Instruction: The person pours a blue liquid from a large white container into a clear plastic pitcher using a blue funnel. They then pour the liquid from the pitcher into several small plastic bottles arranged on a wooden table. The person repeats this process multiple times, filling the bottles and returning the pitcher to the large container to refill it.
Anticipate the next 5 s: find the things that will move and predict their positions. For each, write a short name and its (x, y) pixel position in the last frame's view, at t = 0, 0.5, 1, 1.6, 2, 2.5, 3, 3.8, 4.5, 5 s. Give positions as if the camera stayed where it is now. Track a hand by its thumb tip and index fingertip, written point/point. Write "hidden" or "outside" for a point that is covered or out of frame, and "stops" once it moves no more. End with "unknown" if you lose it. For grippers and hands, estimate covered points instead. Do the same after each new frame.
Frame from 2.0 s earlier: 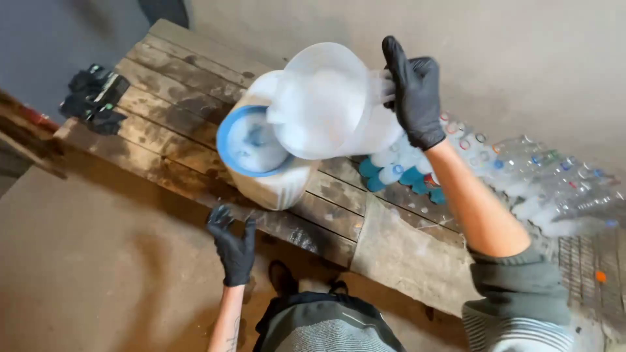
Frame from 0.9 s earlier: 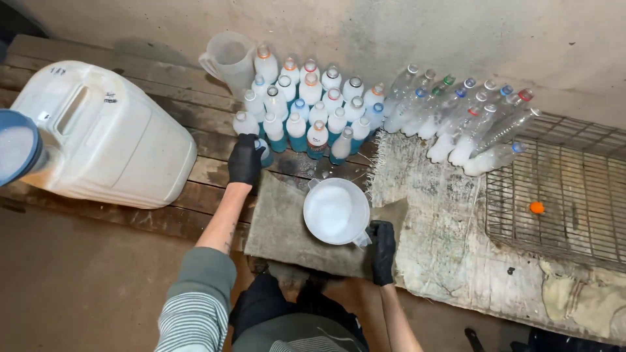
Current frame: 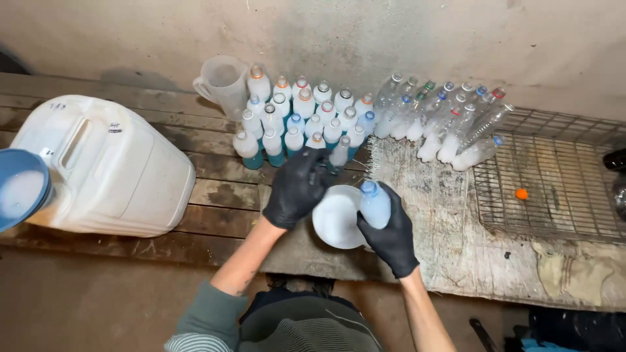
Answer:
blue-tinted plastic bottle: (375, 205) (368, 245) (383, 229) (408, 259) (387, 244) (408, 239) (391, 239) (394, 247) (434, 194) (428, 130)
clear plastic bottle: (247, 150) (247, 150) (250, 147) (247, 162) (258, 188) (296, 216) (290, 208) (287, 199) (289, 190) (277, 212)
left hand: (331, 166)/(329, 152) (266, 163)/(229, 142) (265, 148)/(236, 131) (260, 162)/(232, 143) (270, 194)/(245, 166) (325, 222)/(323, 188) (322, 220)/(323, 191) (314, 236)/(327, 208) (326, 199)/(330, 199) (317, 204)/(318, 207)
right hand: (357, 215)/(382, 181) (361, 262)/(373, 227) (373, 243)/(383, 214) (388, 267)/(397, 236) (366, 253)/(371, 219) (390, 245)/(395, 217) (375, 245)/(373, 213) (380, 254)/(384, 219) (424, 195)/(449, 184) (421, 131)/(443, 116)

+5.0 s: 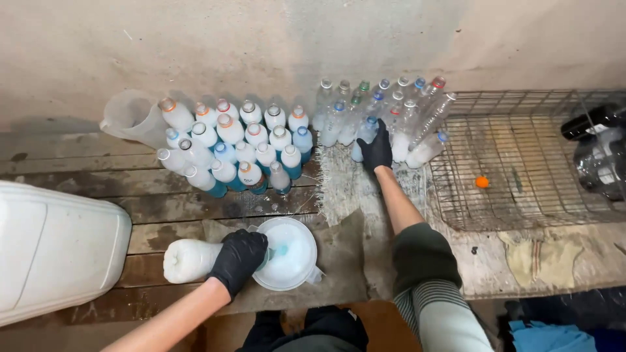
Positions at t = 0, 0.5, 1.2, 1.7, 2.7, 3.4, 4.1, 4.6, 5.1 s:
clear plastic bottle: (207, 260) (210, 266) (204, 253) (223, 212) (350, 134) (340, 146) stops
slim clear plastic bottle: (279, 177) (278, 174) (327, 211) (356, 278) (362, 271) (345, 273) (355, 264) (361, 264) (361, 187)
clear plastic bottle with white neck ring: (205, 181) (205, 181) (205, 181) (205, 181) (205, 181) (205, 181) (206, 179) (209, 185) (186, 233)
left hand: (251, 243)/(254, 245) (254, 248)/(254, 248) (251, 269)/(247, 228) (257, 235)/(258, 191) (353, 156)/(348, 127) (322, 149)/(311, 124) (206, 186)/(181, 168) (217, 181)/(191, 169) (192, 231)/(156, 222)
right hand: (359, 139)/(380, 119) (267, 181)/(274, 159) (315, 218)/(317, 201) (303, 269)/(313, 258) (307, 250)/(314, 238) (282, 259)/(292, 253) (302, 263)/(307, 250) (306, 260)/(315, 246) (365, 178)/(374, 168)

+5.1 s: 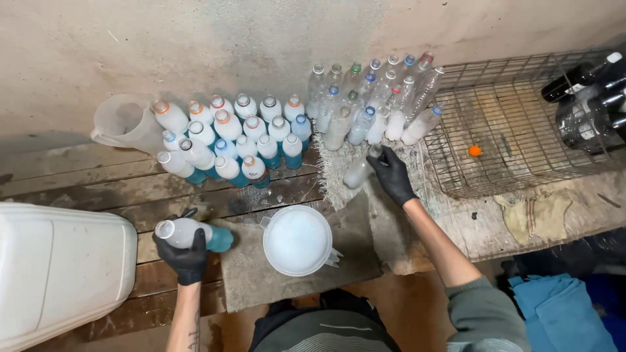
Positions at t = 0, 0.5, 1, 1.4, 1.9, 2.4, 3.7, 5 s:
slim clear plastic bottle: (362, 168) (358, 140) stops
clear plastic bottle with white neck ring: (193, 235) (233, 253) (230, 260) (232, 250) (247, 242) (246, 229) (251, 204) (343, 152)
clear plastic bottle with pale neck ring: (292, 151) (292, 151) (288, 154) (316, 179) (334, 259) (336, 260) (356, 255) (367, 250)
left hand: (201, 231)/(163, 225) (263, 254)/(252, 230) (269, 262)/(255, 231) (273, 254)/(261, 232) (280, 259)/(272, 229) (268, 242)/(275, 213) (280, 227)/(295, 194) (260, 169)/(247, 149)
right hand: (365, 158)/(373, 147) (352, 143)/(372, 136) (278, 160)/(291, 137) (311, 180)/(324, 158) (329, 267)/(321, 237) (315, 270)/(301, 243) (326, 255)/(317, 239) (334, 262)/(312, 233)

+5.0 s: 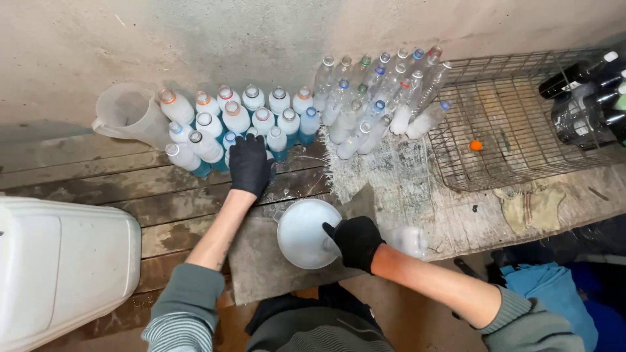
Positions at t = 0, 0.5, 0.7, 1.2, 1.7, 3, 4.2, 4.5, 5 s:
clear plastic bottle with pale neck ring: (381, 242) (406, 172) (403, 149) (390, 138) stops
plastic bottle with red label: (265, 159) (265, 164) (265, 176) (221, 238) (252, 250) (220, 226) (249, 219) (236, 231) (251, 221)
left hand: (271, 161)/(259, 141) (268, 162)/(257, 152) (265, 174)/(253, 163) (213, 229)/(204, 216) (299, 237)/(293, 223) (269, 223)/(263, 226) (285, 217)/(281, 218) (284, 220)/(280, 223) (308, 228)/(305, 225)
right hand: (345, 254)/(323, 225) (391, 180)/(406, 158) (391, 147)/(413, 127) (390, 142)/(418, 122) (340, 255)/(344, 241) (341, 260)/(347, 248) (336, 258)/(342, 245) stops

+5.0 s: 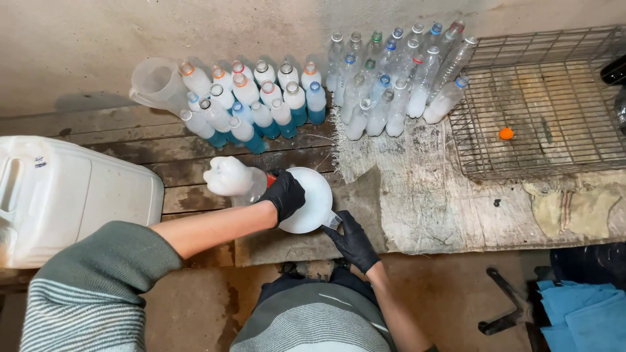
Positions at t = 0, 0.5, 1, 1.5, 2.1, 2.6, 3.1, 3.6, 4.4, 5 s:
clear plastic pitcher with foam: (303, 200) (302, 201) (317, 206) (398, 219) (422, 222) (361, 182) (150, 183) (22, 189) outside outside
blue funnel: hidden hidden hidden hidden hidden outside outside (20, 206) (26, 200) (25, 199)
plastic bottle with red label: (246, 183) (232, 191) (272, 173) (410, 129) (425, 108) (440, 94) (440, 94) (440, 94) hidden hidden
left hand: (297, 195)/(295, 192) (300, 207)/(298, 190) (298, 173)/(304, 156) (417, 116)/(418, 104) (436, 96)/(422, 73) (232, 192)/(230, 184) outside outside outside outside
right hand: (322, 227)/(330, 217) (311, 233)/(320, 216) (327, 241)/(337, 215) (401, 255)/(413, 239) (415, 262)/(434, 241) (381, 219)/(397, 192) (191, 217)/(195, 169) (47, 210)/(48, 155) outside outside

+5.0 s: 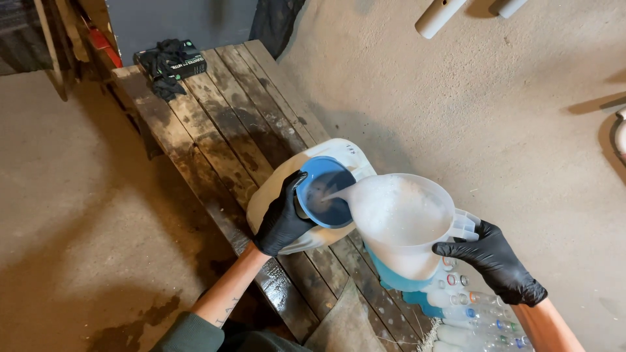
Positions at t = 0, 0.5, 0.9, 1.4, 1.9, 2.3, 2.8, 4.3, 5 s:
clear plastic pitcher with foam: (401, 227) (403, 230) (402, 229) (402, 229) (409, 228) (416, 231) (418, 229) (412, 221) (413, 216)
right hand: (436, 250)/(435, 216) (440, 249)/(439, 209) (438, 245)/(438, 207) (438, 243)/(436, 202) (445, 243)/(439, 206) (453, 245)/(447, 209) (456, 242)/(451, 214) (443, 233)/(436, 202) (445, 227)/(436, 198)

